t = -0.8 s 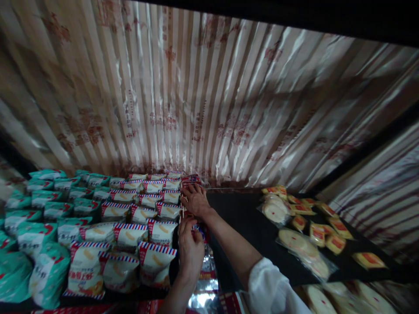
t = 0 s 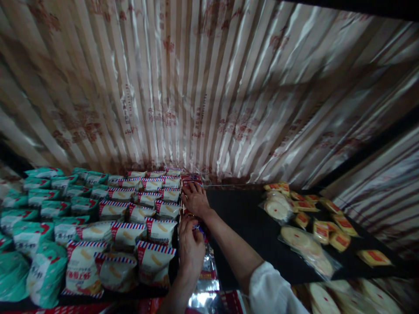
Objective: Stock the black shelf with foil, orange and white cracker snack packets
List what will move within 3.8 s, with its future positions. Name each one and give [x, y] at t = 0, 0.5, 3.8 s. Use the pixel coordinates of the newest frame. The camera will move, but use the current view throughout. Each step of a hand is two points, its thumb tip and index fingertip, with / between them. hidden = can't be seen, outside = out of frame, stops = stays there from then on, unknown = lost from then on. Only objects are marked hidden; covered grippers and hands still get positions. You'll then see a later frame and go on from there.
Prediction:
left hand: [194, 231]/[198, 221] [194, 232]/[200, 223] outside
right hand: [182, 195]/[182, 188] [182, 196]/[182, 188] outside

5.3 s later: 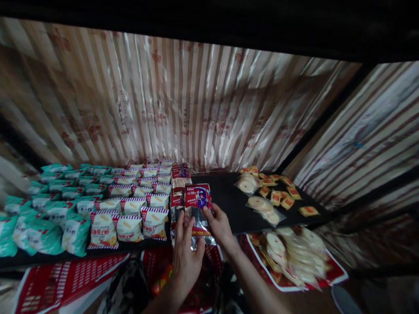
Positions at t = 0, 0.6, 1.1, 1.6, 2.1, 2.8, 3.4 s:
red and silver foil snack packet: [198, 208] [184, 194] [183, 193] [183, 194] [183, 193] [182, 191] [180, 190]
left hand: [197, 236]/[194, 218] [187, 215]/[185, 205] [185, 214]/[184, 202] [183, 216]/[186, 202] [179, 218]/[187, 203] [179, 217]/[184, 203] [181, 218]/[182, 202]
right hand: [204, 206]/[202, 207] [191, 191]/[189, 189] [193, 190]/[193, 186] [193, 185]/[191, 184] [191, 186]/[190, 183] [191, 186]/[189, 182] [177, 187]/[173, 184]

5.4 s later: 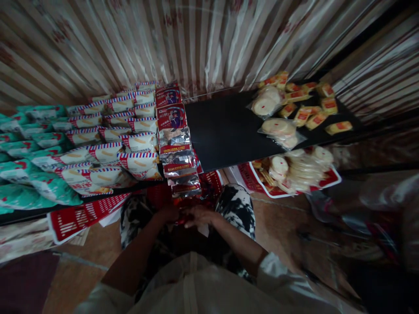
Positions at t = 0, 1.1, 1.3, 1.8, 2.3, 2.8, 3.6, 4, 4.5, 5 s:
red and silver foil snack packet: [183, 218] [185, 221] [196, 220] [207, 188] [184, 144] [173, 140] [172, 142] [171, 140] [173, 138] [173, 149]
right hand: [184, 224]/[180, 216] [207, 237]/[203, 230] [214, 230]/[207, 221] [218, 182]/[216, 167] [185, 131]/[189, 127] [179, 131]/[185, 115] [172, 134]/[174, 121] [165, 134]/[169, 123] [163, 138]/[165, 124] [219, 172]/[217, 161]

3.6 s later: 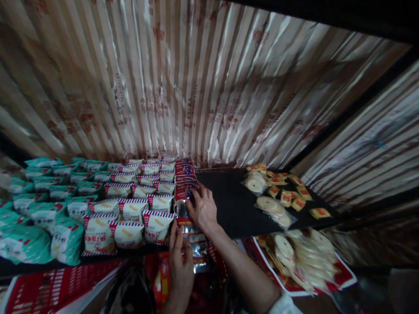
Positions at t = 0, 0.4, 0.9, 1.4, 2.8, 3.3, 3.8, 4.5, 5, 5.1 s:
red and silver foil snack packet: [187, 206] [187, 204] [188, 203] [190, 213] [219, 260] [195, 279] [192, 262] [190, 244] [184, 243] [184, 242]
left hand: [185, 242]/[184, 226] [184, 240]/[184, 225] [186, 242]/[186, 225] [192, 255]/[195, 237] [189, 292]/[186, 268] [183, 297]/[179, 289] [178, 273]/[175, 269] [180, 255]/[177, 252] [180, 252]/[175, 246] [180, 252]/[175, 245]
right hand: [189, 199]/[191, 189] [183, 198]/[186, 190] [181, 201]/[183, 190] [227, 243]/[224, 230] [236, 261]/[236, 263] [212, 280]/[210, 277] [203, 279]/[204, 262] [201, 263]/[203, 251] [188, 231]/[184, 221] [183, 224]/[180, 217]

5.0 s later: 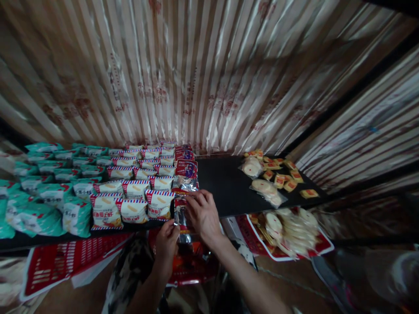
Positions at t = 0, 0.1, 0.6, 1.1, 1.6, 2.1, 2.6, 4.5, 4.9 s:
red and silver foil snack packet: [185, 216] [185, 215] [186, 211] [186, 206] [188, 203] stops
left hand: [181, 223]/[176, 220] [182, 223]/[176, 220] [180, 218]/[176, 216] [180, 212]/[176, 215] [179, 208]/[175, 209] stops
right hand: [188, 206]/[185, 198] [184, 200]/[181, 195] [184, 199]/[185, 198] [189, 193]/[187, 192] [191, 188]/[187, 187] [187, 197]/[183, 196] [187, 199]/[183, 196] [217, 238]/[213, 238] [224, 274]/[218, 272]

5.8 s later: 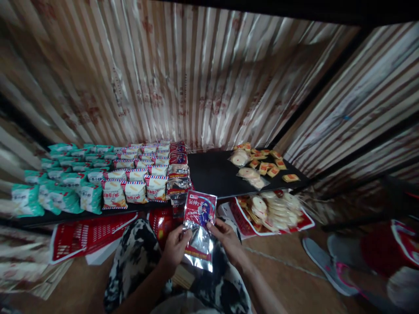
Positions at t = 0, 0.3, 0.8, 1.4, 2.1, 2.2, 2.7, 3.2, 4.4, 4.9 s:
red and silver foil snack packet: [199, 229] [207, 221] [196, 186] [203, 168] [192, 156] [188, 154] [181, 154] [180, 155] stops
left hand: [193, 230]/[194, 233] [200, 219]/[201, 219] [188, 209]/[187, 196] [185, 194]/[186, 181] [190, 178]/[185, 171] [189, 177]/[184, 170] [191, 178]/[185, 170] [191, 180]/[186, 173] stops
right hand: [209, 225]/[204, 224] [212, 218]/[209, 215] [199, 184]/[200, 186] [206, 166]/[209, 169] [195, 155]/[197, 156] [192, 153]/[192, 154] [185, 152]/[184, 152] [183, 154]/[184, 153] [180, 152]/[182, 149] [181, 151]/[181, 150]

